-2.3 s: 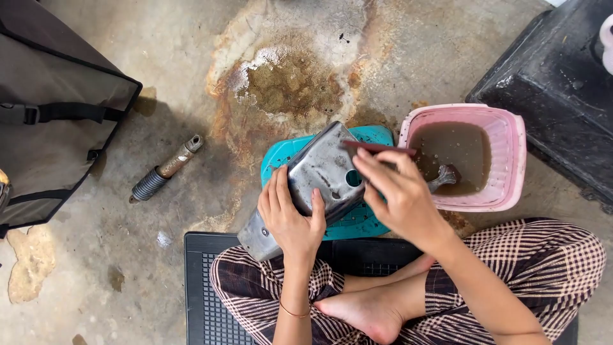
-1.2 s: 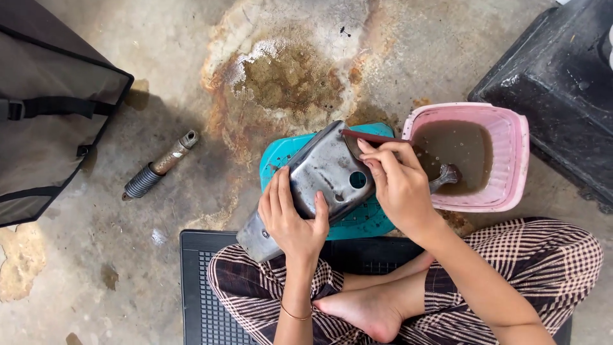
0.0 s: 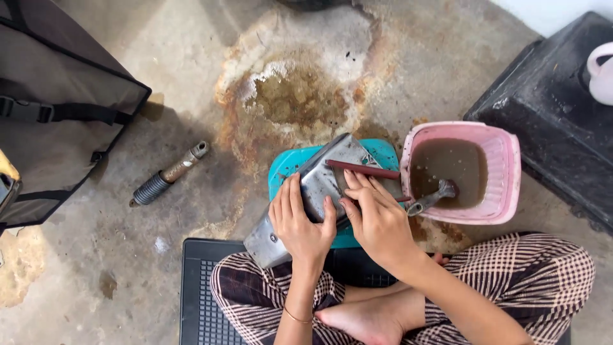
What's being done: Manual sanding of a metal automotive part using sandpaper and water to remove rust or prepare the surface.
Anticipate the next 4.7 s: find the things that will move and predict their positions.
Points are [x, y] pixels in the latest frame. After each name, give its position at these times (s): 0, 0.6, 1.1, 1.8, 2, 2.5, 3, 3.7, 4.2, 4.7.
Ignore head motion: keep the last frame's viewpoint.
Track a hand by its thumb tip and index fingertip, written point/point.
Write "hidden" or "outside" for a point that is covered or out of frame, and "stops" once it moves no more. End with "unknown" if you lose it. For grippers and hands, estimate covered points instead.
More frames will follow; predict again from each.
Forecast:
silver metal automotive part: [312, 199] [305, 206] stops
folded red-brown sandpaper: [364, 178] [347, 180] [364, 159] [344, 175] [354, 164] [361, 145] [350, 168] [368, 155] [364, 158] [338, 184]
left hand: [325, 196]/[298, 175] [308, 197]/[295, 176] stops
right hand: [338, 199]/[345, 190] [320, 222]/[319, 181] [326, 181]/[329, 150] [310, 206]/[311, 172] [313, 192]/[322, 155] [333, 165]/[333, 139] [316, 195]/[316, 163] [331, 172]/[337, 144] [332, 177]/[333, 150] [313, 218]/[309, 185]

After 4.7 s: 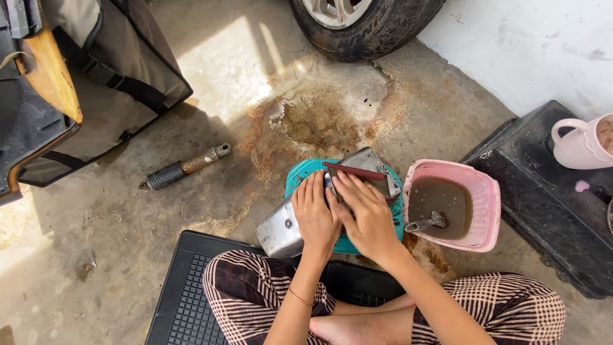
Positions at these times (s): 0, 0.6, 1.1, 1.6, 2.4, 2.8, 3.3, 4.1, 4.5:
folded red-brown sandpaper: [358, 180] [362, 177] [387, 161] [361, 184] [387, 164] [391, 157] [361, 182] [386, 160] [385, 158]
right hand: [333, 205]/[332, 180] [335, 201]/[336, 176] [367, 166]/[368, 150] [329, 213]/[332, 183] [361, 182]/[361, 158] [370, 170]/[370, 149] [331, 216]/[333, 184] [354, 181]/[354, 160] [364, 168]/[364, 150]

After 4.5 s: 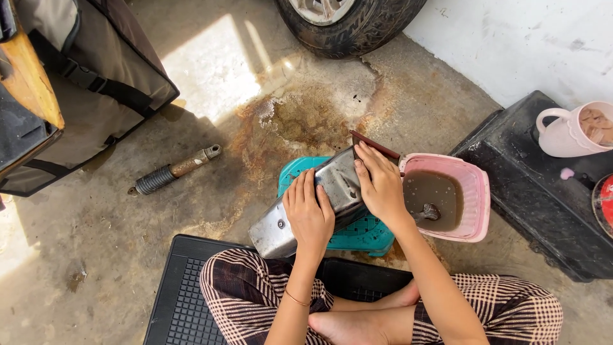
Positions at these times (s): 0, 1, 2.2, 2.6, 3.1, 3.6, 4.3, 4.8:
folded red-brown sandpaper: [376, 153] [374, 154] [368, 160] [350, 176] [382, 157] [359, 181] [366, 176] [384, 159]
right hand: [356, 164]/[355, 146] [347, 165]/[347, 148] [336, 178]/[338, 156] [321, 208]/[323, 178] [362, 169]/[361, 150] [330, 212]/[333, 182] [334, 205]/[339, 173] [362, 169]/[363, 151]

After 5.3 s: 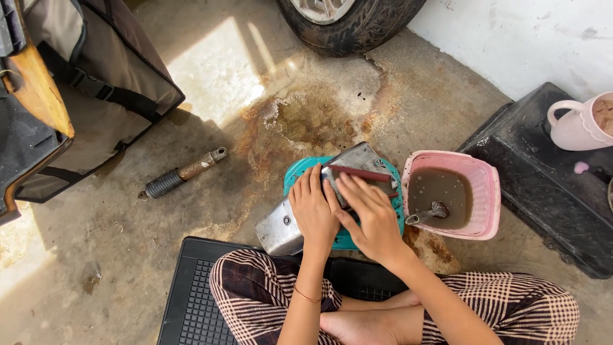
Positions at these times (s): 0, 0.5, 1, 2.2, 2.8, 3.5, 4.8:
folded red-brown sandpaper: [362, 182] [386, 165] [374, 170] [368, 167] [360, 170] stops
right hand: [334, 211]/[334, 182] [365, 178]/[363, 158] [349, 190]/[345, 167] [344, 187]/[338, 165] [334, 195]/[331, 171] stops

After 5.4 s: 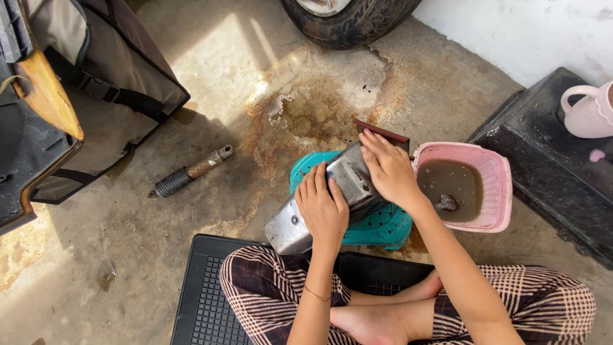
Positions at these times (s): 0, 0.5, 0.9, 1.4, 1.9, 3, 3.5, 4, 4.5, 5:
folded red-brown sandpaper: [384, 141] [361, 156] [355, 159] [384, 139] [359, 159] [386, 143] [374, 161] [393, 149] [384, 164] [395, 161]
right hand: [362, 151]/[359, 136] [336, 181]/[332, 158] [335, 182]/[326, 163] [366, 144]/[361, 132] [331, 183]/[327, 161] [353, 151]/[360, 135] [341, 187]/[347, 157] [362, 160]/[368, 140] [352, 181]/[356, 157] [361, 177]/[368, 152]

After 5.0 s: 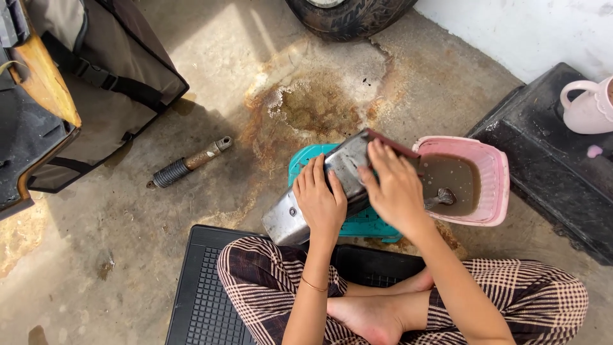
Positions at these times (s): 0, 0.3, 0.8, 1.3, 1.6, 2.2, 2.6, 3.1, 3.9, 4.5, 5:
folded red-brown sandpaper: [393, 152] [395, 152] [389, 154] [374, 148] [379, 140] [373, 138] [383, 133] [361, 164] [392, 157] [365, 182] [404, 166]
right hand: [358, 168]/[366, 144] [362, 169]/[370, 145] [355, 171]/[361, 147] [335, 167]/[344, 143] [342, 155]/[350, 135] [345, 156]/[344, 137] [353, 145]/[356, 127] [331, 197]/[334, 166] [360, 174]/[362, 149] [334, 220]/[338, 184] [372, 187]/[379, 157]

